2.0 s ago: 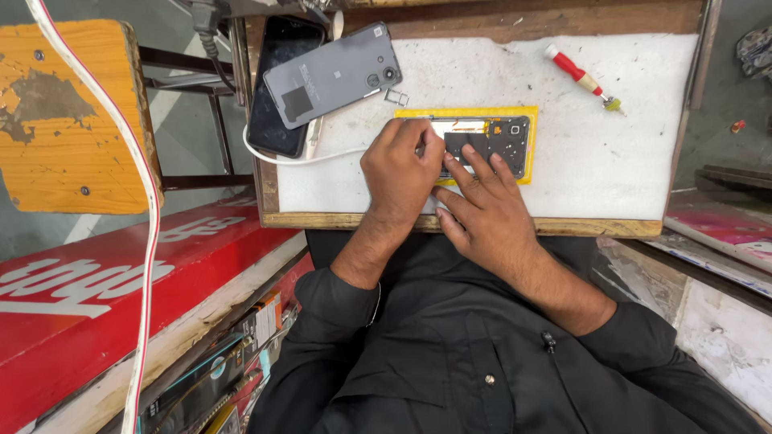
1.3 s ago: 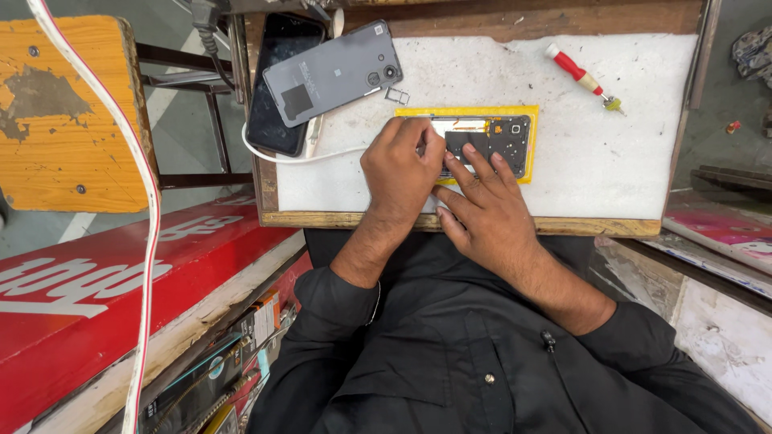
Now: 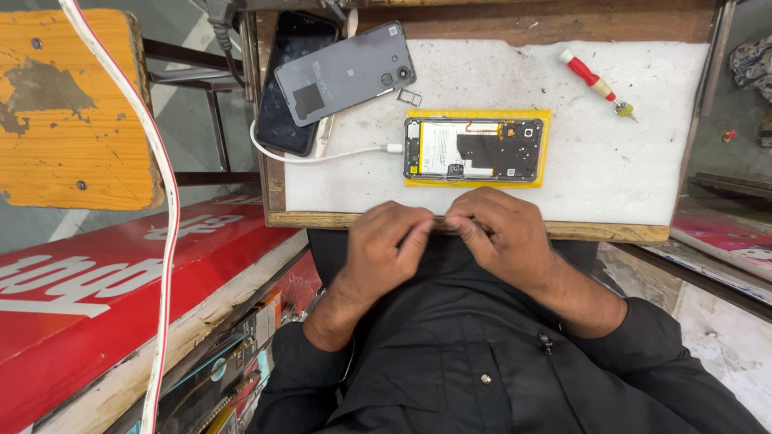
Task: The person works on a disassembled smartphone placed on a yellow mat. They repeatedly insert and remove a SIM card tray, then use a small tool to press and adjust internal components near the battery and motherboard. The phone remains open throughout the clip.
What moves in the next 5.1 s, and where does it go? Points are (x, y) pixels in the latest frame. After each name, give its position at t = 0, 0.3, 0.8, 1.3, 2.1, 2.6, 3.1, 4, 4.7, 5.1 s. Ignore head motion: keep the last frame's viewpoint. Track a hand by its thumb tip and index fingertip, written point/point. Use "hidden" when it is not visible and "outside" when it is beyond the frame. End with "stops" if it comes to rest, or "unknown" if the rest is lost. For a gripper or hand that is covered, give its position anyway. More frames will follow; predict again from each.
small thin metal pry tool: (439, 221) (433, 182) (423, 120) (428, 121) (421, 110) stops
left hand: (430, 223)/(426, 218) (376, 179)/(377, 168) (418, 126)/(416, 116) (424, 126)/(420, 118) (433, 172)/(435, 164) stops
right hand: (450, 222)/(455, 215) (437, 204)/(436, 167) (436, 188)/(432, 158) (435, 186)/(436, 162) (431, 108)/(432, 103) (435, 112)/(427, 104) (431, 113)/(431, 102) (432, 113)/(423, 103) (430, 113)/(425, 102) (432, 117)/(430, 105)

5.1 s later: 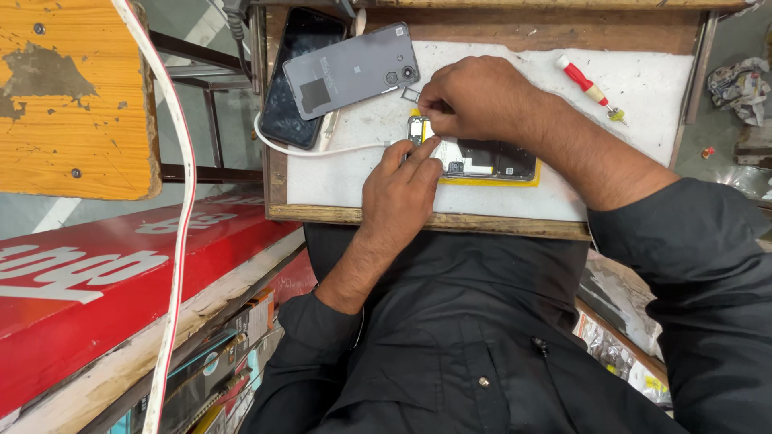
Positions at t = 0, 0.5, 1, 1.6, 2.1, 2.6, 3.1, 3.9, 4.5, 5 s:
small thin metal pry tool: (422, 116) (422, 115) hidden hidden hidden (392, 142) (414, 130) (427, 121) stops
left hand: (436, 172)/(433, 169) (436, 172)/(431, 169) (433, 175)/(433, 168) (435, 176)/(434, 166) (432, 173)/(432, 168) (387, 146)/(381, 138) (405, 135)/(405, 125) (419, 131)/(419, 119) (415, 116)/(420, 110) (415, 121)/(418, 116)
right hand: (435, 120)/(433, 109) (436, 115)/(430, 107) (447, 116)/(447, 113) (439, 126)/(437, 111) (512, 110)/(514, 100) (586, 175)/(591, 159) (429, 189)/(418, 148) (428, 186)/(432, 154) stops

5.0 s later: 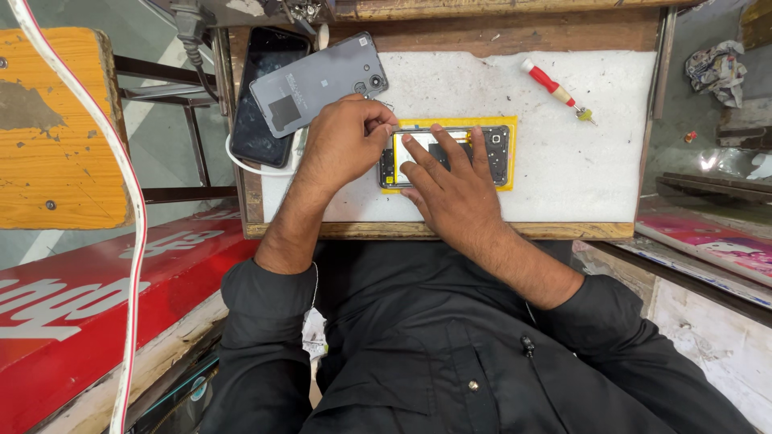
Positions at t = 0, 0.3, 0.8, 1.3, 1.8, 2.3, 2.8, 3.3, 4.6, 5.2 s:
left hand: (389, 130)/(392, 125) (387, 130)/(390, 123) (390, 127)/(393, 123) (398, 191)/(406, 180) (409, 195)/(417, 186) (409, 192)/(417, 182) (410, 193)/(417, 184) (409, 192)/(418, 183) (407, 192)/(416, 182) (378, 184)/(376, 177)
right hand: (406, 193)/(409, 168) (405, 193)/(408, 168) (408, 192)/(410, 168) (441, 160)/(430, 142) (411, 127)/(409, 122) (412, 129)/(410, 121) (413, 130)/(406, 121) (410, 131)/(412, 122) (416, 129)/(406, 123) (473, 110)/(472, 104)

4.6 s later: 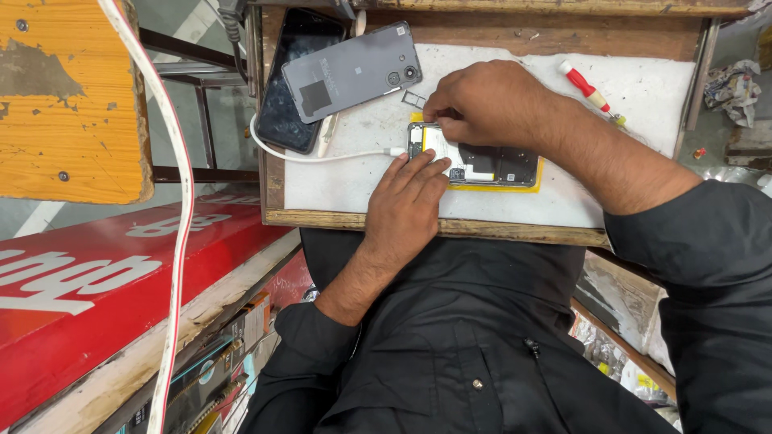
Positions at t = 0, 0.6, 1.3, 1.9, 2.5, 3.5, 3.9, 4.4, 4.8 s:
small thin metal pry tool: (428, 122) (439, 125) (451, 128) (451, 124) stops
left hand: (432, 188)/(443, 179) (408, 178)/(406, 171) (450, 139)/(446, 129) (450, 137)/(449, 128) (447, 136)/(446, 128) (444, 139)/(442, 132) stops
right hand: (446, 125)/(436, 118) (511, 109)/(510, 103) (440, 233)/(441, 207) stops

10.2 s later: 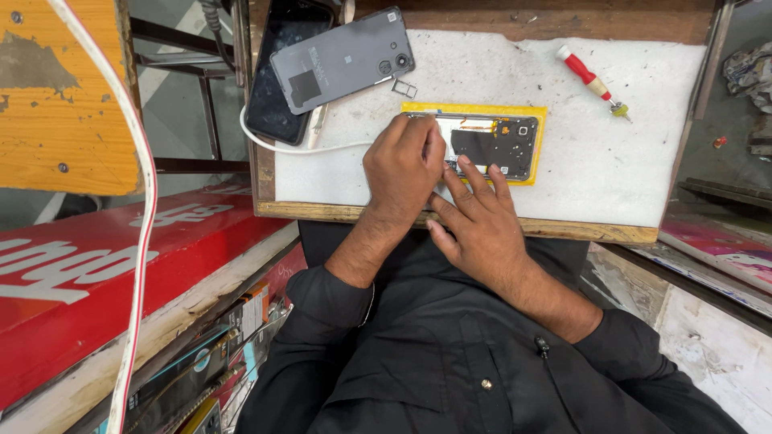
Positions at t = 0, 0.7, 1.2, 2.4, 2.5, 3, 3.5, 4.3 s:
small thin metal pry tool: (437, 115) hidden hidden (426, 108) (426, 109) (417, 109) (422, 109) (437, 109)
left hand: (432, 127)/(430, 122) (421, 186)/(419, 176) (421, 180)/(417, 174) (420, 181)/(417, 176) (420, 181)/(417, 176) (422, 180)/(419, 175) (420, 181)/(417, 174) (419, 185)/(416, 180)
right hand: (431, 224)/(432, 197) (439, 120)/(431, 103) (432, 111)/(432, 98) (437, 115)/(425, 103) (439, 114)/(426, 104) (429, 115)/(424, 103) (435, 114)/(424, 104) (451, 116)/(441, 103)

